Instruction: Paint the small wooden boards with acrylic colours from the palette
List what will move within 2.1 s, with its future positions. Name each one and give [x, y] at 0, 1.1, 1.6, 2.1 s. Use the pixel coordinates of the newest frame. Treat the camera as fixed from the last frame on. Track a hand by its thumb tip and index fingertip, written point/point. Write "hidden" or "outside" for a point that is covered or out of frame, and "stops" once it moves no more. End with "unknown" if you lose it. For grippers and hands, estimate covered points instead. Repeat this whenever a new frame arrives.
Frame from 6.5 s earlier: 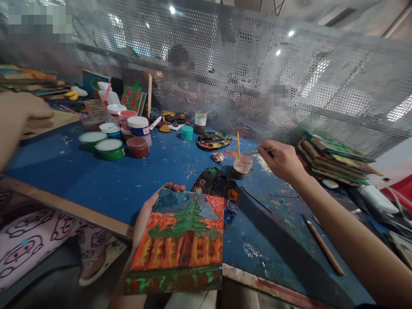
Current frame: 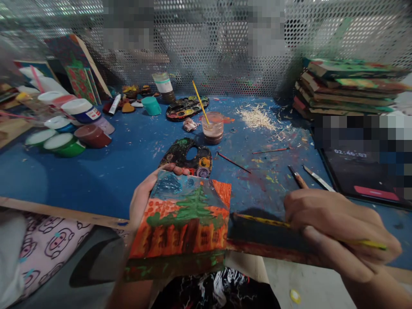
thin yellow paintbrush: [304, 229] [295, 231] [295, 232] [307, 152]
right hand: [302, 225]/[295, 245] [301, 240]/[288, 248] [299, 242]/[286, 250] [325, 139]/[311, 151]

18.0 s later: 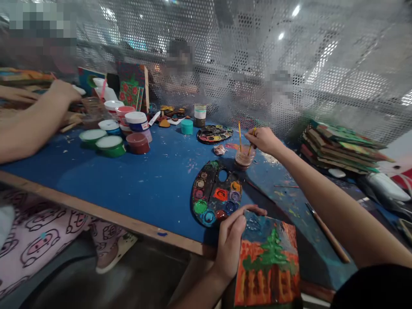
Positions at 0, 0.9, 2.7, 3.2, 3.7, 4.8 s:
small wooden board painted with a green tree and orange building: [268, 260] [268, 268] hidden [274, 265] [275, 271] [263, 263]
thin yellow paintbrush: [252, 140] hidden [337, 178] hidden hidden [232, 185]
right hand: [246, 135]/[253, 143] [248, 138]/[254, 145] [347, 165]/[343, 179] unknown

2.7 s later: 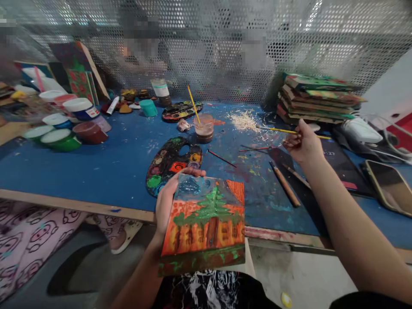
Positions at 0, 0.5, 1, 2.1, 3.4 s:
small wooden board painted with a green tree and orange building: hidden [208, 224] [193, 229] [186, 224] [181, 225]
thin yellow paintbrush: [295, 133] hidden hidden [156, 157] [151, 153]

